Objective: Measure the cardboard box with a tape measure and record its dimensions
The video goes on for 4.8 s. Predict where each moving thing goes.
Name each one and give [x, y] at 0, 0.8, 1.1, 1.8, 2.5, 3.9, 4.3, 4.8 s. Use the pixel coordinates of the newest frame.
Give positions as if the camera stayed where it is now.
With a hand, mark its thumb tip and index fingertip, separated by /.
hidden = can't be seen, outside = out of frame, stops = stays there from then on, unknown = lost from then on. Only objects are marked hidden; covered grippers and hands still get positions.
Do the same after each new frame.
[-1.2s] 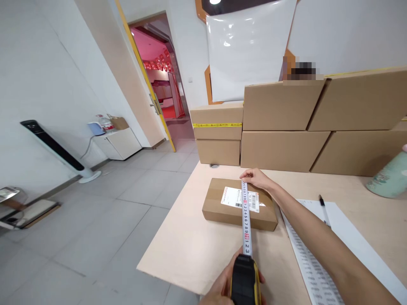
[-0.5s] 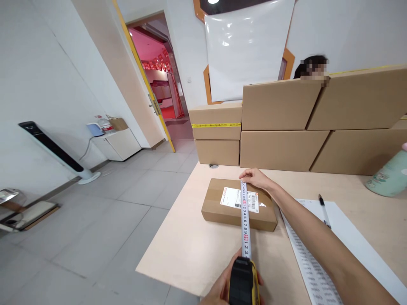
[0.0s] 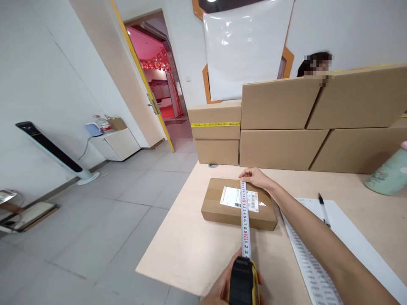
yellow and black tape measure: [244, 282] [218, 275] [188, 240] [198, 192] [215, 262] [228, 265] stops
small cardboard box with shipping label: [238, 203] [238, 203] [238, 203] [244, 179] [241, 181] stops
left hand: outside/[251, 245] [211, 244]/[228, 239] [187, 224]/[190, 210] [195, 178]/[207, 173] [219, 225]/[237, 230] [223, 223]/[253, 228] [225, 223]/[255, 227] [226, 221]/[255, 225]
right hand: [241, 180]/[240, 179] [261, 163]/[257, 160] [283, 215]/[276, 206] [270, 184]/[274, 166] [290, 169]/[281, 161] [248, 162]/[242, 170] stops

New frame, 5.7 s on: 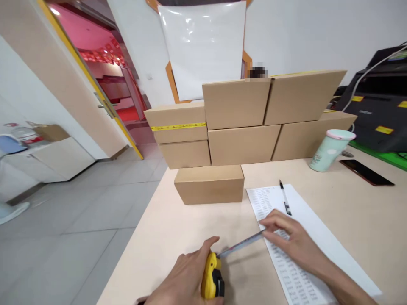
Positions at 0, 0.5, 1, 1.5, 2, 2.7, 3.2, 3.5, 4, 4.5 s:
yellow and black tape measure: [212, 277] [201, 238] [198, 240] [189, 239] stops
black and clear pen: [285, 197] [290, 195] [314, 178] [301, 184] [296, 177] [289, 178] stops
left hand: [219, 297]/[216, 239] [207, 241]/[206, 216] [206, 234]/[205, 220] [275, 218]/[277, 205] [277, 213]/[272, 199] stops
right hand: [268, 227]/[262, 221] [283, 193]/[279, 188] [294, 171]/[292, 178] [270, 181]/[273, 184] [271, 185]/[277, 188] stops

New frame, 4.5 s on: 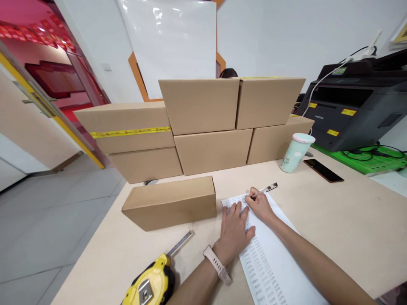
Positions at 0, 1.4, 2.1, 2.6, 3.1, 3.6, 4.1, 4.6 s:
yellow and black tape measure: [149, 285] [149, 285] [149, 285] [149, 285] [149, 285] [149, 285] [149, 285] [151, 298]
black and clear pen: [263, 191] [263, 190] [263, 191] [264, 190] [263, 191] [263, 190] [259, 214] [238, 234]
right hand: [247, 197]/[252, 200] [248, 197]/[253, 199] [248, 197]/[254, 199] [249, 196]/[255, 198] [249, 196]/[254, 199] [249, 196]/[254, 199] [256, 196]/[250, 196] [257, 192]/[254, 186]

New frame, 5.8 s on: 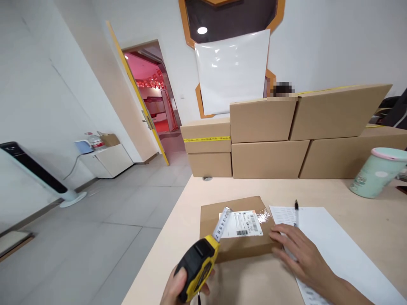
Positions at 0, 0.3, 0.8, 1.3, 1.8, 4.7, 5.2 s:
yellow and black tape measure: [214, 251] [214, 251] [183, 225] [175, 230] [176, 230] hidden hidden
right hand: [276, 246]/[269, 234] [266, 216]/[254, 218] [277, 200]/[277, 205] [268, 209]/[270, 216] [268, 211]/[271, 218] [234, 200]/[236, 203] [233, 202]/[236, 202]

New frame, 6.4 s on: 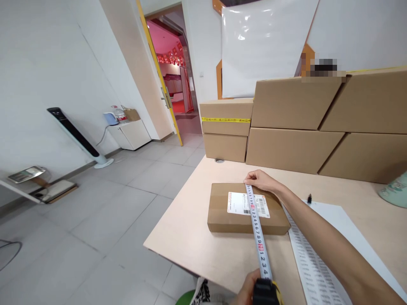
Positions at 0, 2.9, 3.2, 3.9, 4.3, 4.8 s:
yellow and black tape measure: hidden hidden hidden hidden [230, 218] [225, 202]
black and clear pen: [309, 201] [309, 201] [309, 201] [309, 201] [312, 208] [360, 195]
right hand: [242, 181]/[246, 184] [257, 152]/[258, 165] [256, 151]/[258, 165] [274, 212]/[265, 207] [311, 201]/[318, 207] [343, 193]/[330, 185]

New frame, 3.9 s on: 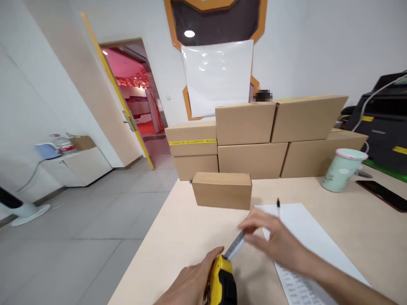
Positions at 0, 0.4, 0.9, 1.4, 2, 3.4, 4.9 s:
yellow and black tape measure: hidden [211, 248] [204, 230] [198, 230] stops
black and clear pen: [279, 210] [279, 215] [304, 198] [298, 199] [304, 206] [301, 201] [300, 201]
right hand: [247, 232]/[240, 228] [280, 206]/[287, 210] [299, 194]/[290, 189] [291, 189]/[281, 192] [281, 201]/[289, 207] [282, 205]/[289, 209] [283, 206]/[288, 209]

